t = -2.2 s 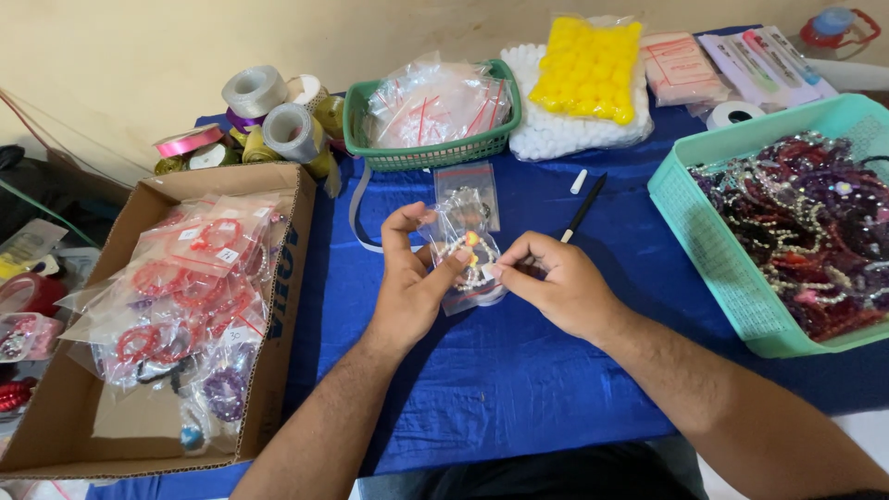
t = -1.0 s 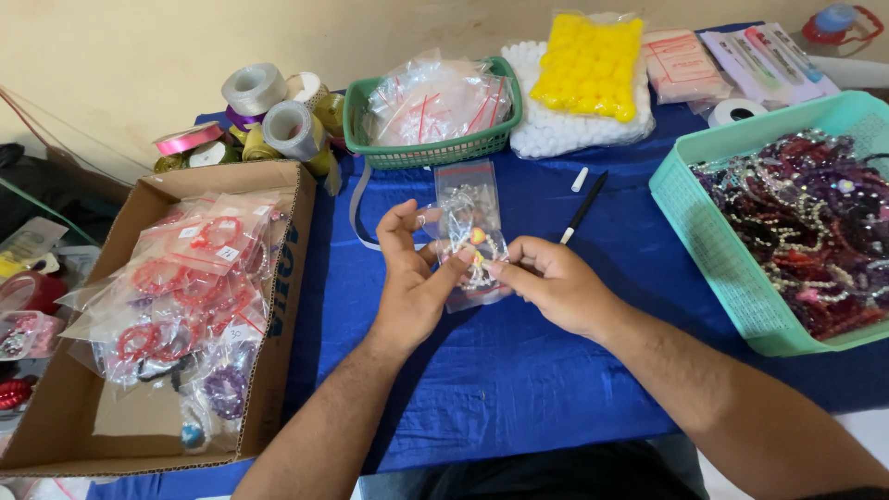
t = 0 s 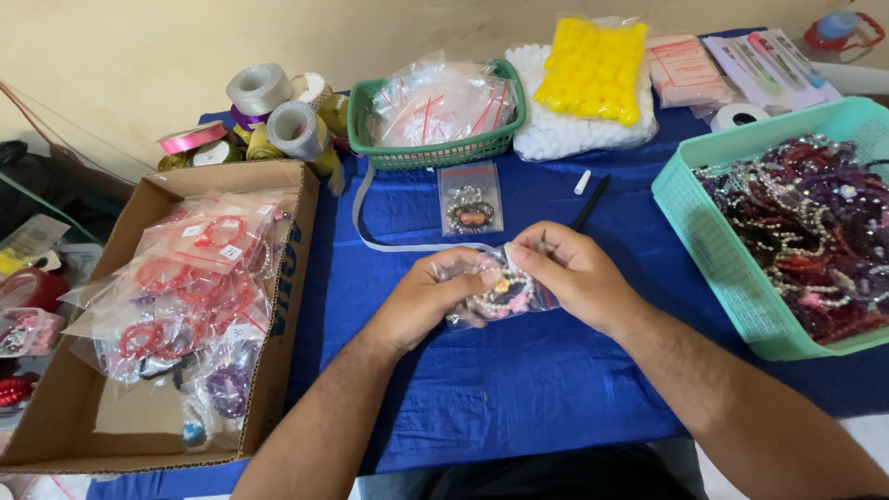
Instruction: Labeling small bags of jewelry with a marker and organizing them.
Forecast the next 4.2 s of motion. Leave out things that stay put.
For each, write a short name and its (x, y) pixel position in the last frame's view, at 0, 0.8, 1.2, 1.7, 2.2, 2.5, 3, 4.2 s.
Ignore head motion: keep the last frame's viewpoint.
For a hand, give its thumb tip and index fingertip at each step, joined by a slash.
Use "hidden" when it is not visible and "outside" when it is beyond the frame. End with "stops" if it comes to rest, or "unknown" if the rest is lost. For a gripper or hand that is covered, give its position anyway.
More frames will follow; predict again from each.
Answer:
clear bag with white, yellow and pink beads: (500, 289) (495, 281) (435, 218) (192, 256) (198, 251) stops
white label roll with trailing backing strip: (489, 289) (489, 289) (489, 289) (489, 289) (489, 289) (485, 288) (492, 284) (485, 270)
black marker with white end: (593, 201) (593, 201) (581, 220) (569, 237) (582, 237) (591, 239) (504, 243) (514, 262)
left hand: (491, 280)/(499, 270) (479, 265)/(488, 266) (428, 199)/(439, 205) (212, 222)/(210, 219) (297, 170)/(267, 156) (477, 319)/(483, 281) (488, 302)/(479, 279) (485, 289)/(484, 263)
right hand: (519, 252)/(511, 259) (521, 249)/(514, 261) (545, 228)/(535, 230) (562, 202)/(575, 204) (566, 212)/(594, 222) (590, 204)/(609, 197) (515, 303)/(499, 271) (502, 286)/(495, 264)

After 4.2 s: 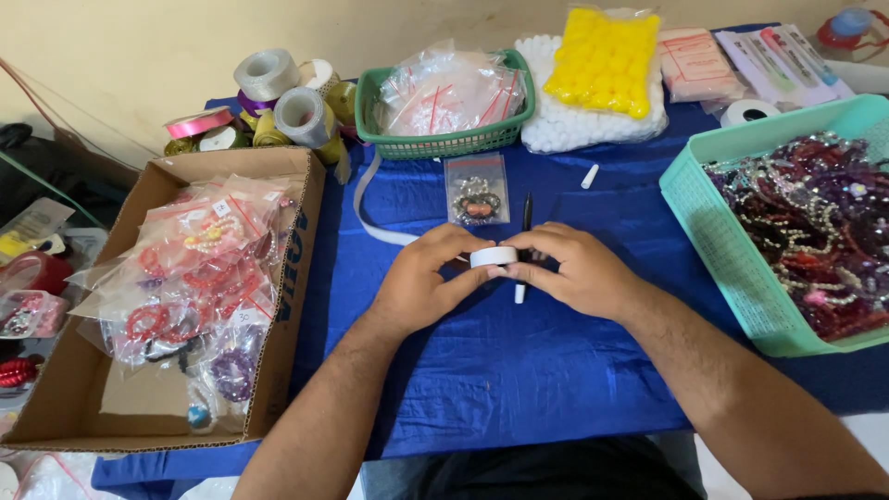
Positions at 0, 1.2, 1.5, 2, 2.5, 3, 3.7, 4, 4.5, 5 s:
black marker with white end: (524, 250) (563, 250) (560, 257) (551, 265) (574, 264) (578, 281) stops
right hand: (510, 275)/(504, 252) (549, 247)/(528, 237) (534, 256)/(524, 248) (527, 267)/(519, 254) (552, 254)/(528, 235) (531, 273)/(522, 256) (527, 273)/(523, 265) stops

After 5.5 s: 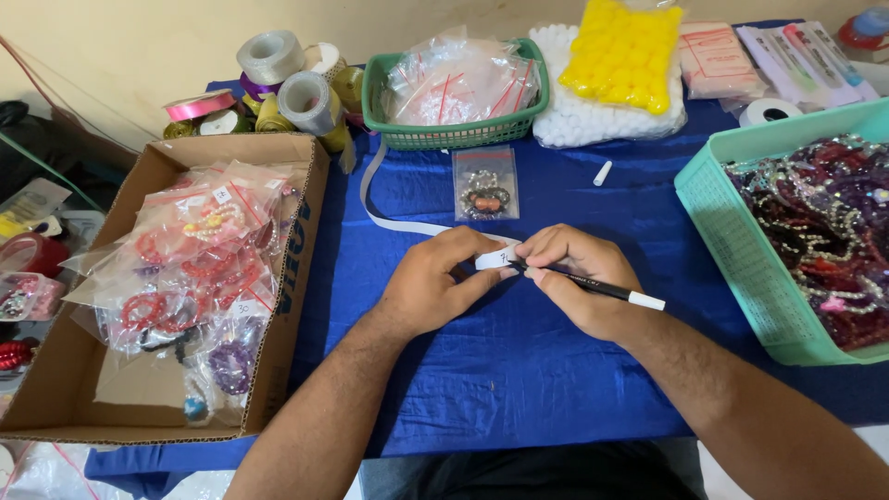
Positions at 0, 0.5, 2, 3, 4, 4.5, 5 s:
clear bag with black bracelet and orange charm: (486, 186) (486, 186) (486, 186) (486, 186) (477, 191) (482, 196) (518, 237)
white label roll with trailing backing strip: (495, 258) (494, 258) (496, 263) (498, 250) (507, 284) stops
black marker with white end: (586, 283) (587, 285) (642, 200) stops
small white handwritten label sticker: (504, 257) (504, 257) (506, 260) (525, 239) (536, 222) (533, 218) (542, 223)
left hand: (504, 279)/(507, 254) (504, 279)/(505, 252) (500, 282)/(499, 255) (496, 270)/(504, 253) (483, 229)/(486, 209) (453, 202)/(459, 198) (472, 225)/(485, 228)
right hand: (538, 273)/(538, 266) (537, 271)/(539, 265) (503, 276)/(512, 249) (536, 240)/(540, 237) (560, 212)/(547, 225) (550, 226)/(545, 220) (561, 222)/(552, 220)

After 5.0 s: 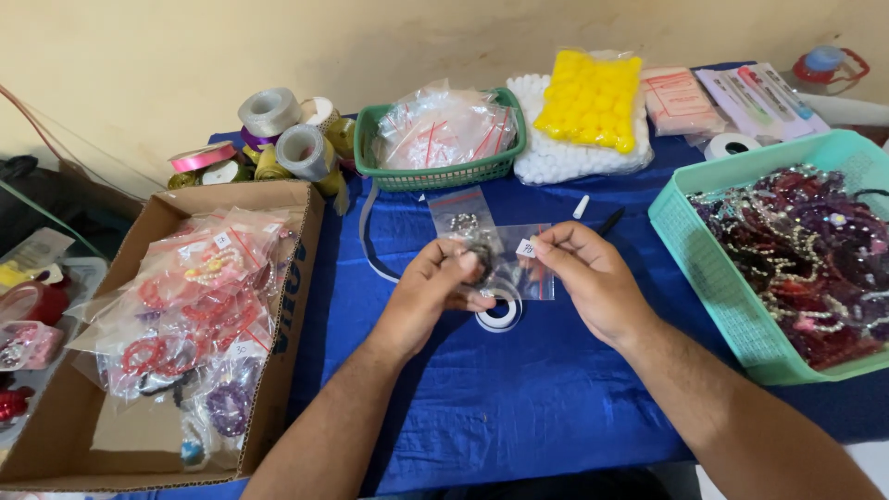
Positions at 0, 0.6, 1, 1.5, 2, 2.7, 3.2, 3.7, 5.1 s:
clear bag with black bracelet and orange charm: (503, 261) (502, 274) (505, 275) (506, 275) (467, 214) (237, 261) (246, 258) stops
black marker with white end: (608, 224) (608, 224) (608, 224) (608, 224) (608, 224) (608, 224) (579, 257) (554, 286) (534, 273)
small white handwritten label sticker: (526, 249) (523, 253) (524, 251) (526, 250) (492, 184) (274, 241) (281, 246) stops
left hand: (461, 252)/(474, 255) (479, 272)/(478, 259) (483, 277)/(483, 267) (478, 273)/(477, 262) (442, 209)/(442, 206) (236, 264)/(192, 239) (350, 157)/(330, 158) (488, 341)/(492, 305) (488, 314)/(488, 286)
right hand: (543, 247)/(536, 245) (536, 255)/(538, 252) (529, 256)/(542, 254) (537, 251)/(554, 239) (562, 231)/(571, 220) (567, 228)/(576, 220) (581, 233)/(601, 235) (550, 268)/(541, 254) (518, 309)/(516, 282)

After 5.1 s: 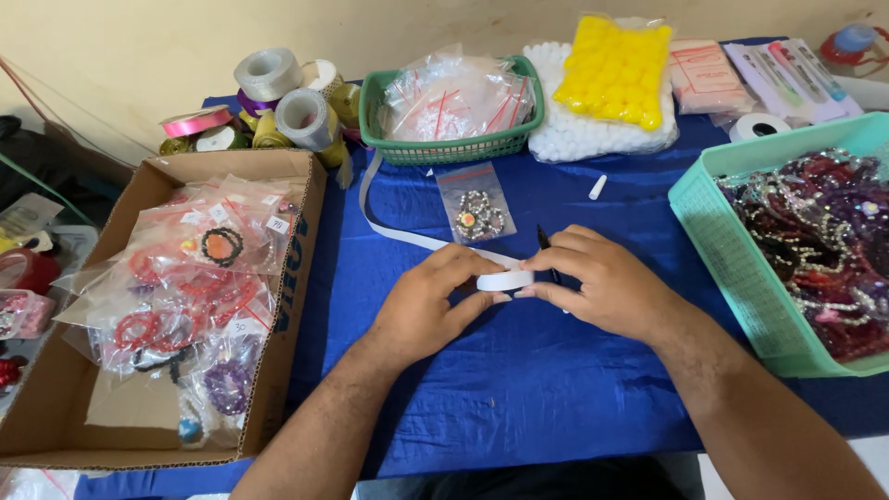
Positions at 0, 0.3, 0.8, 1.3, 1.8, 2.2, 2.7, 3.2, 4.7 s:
black marker with white end: (550, 261) (542, 269) (578, 247) (588, 299) (584, 302) (582, 304) (581, 304) (595, 298) (594, 300)
right hand: (530, 298)/(529, 270) (524, 293)/(524, 266) (557, 265)/(574, 220) (539, 290)/(530, 274) (533, 294)/(532, 279) (529, 295)/(529, 281) (531, 294)/(532, 282) (542, 289)/(537, 280) (543, 290)/(539, 279)

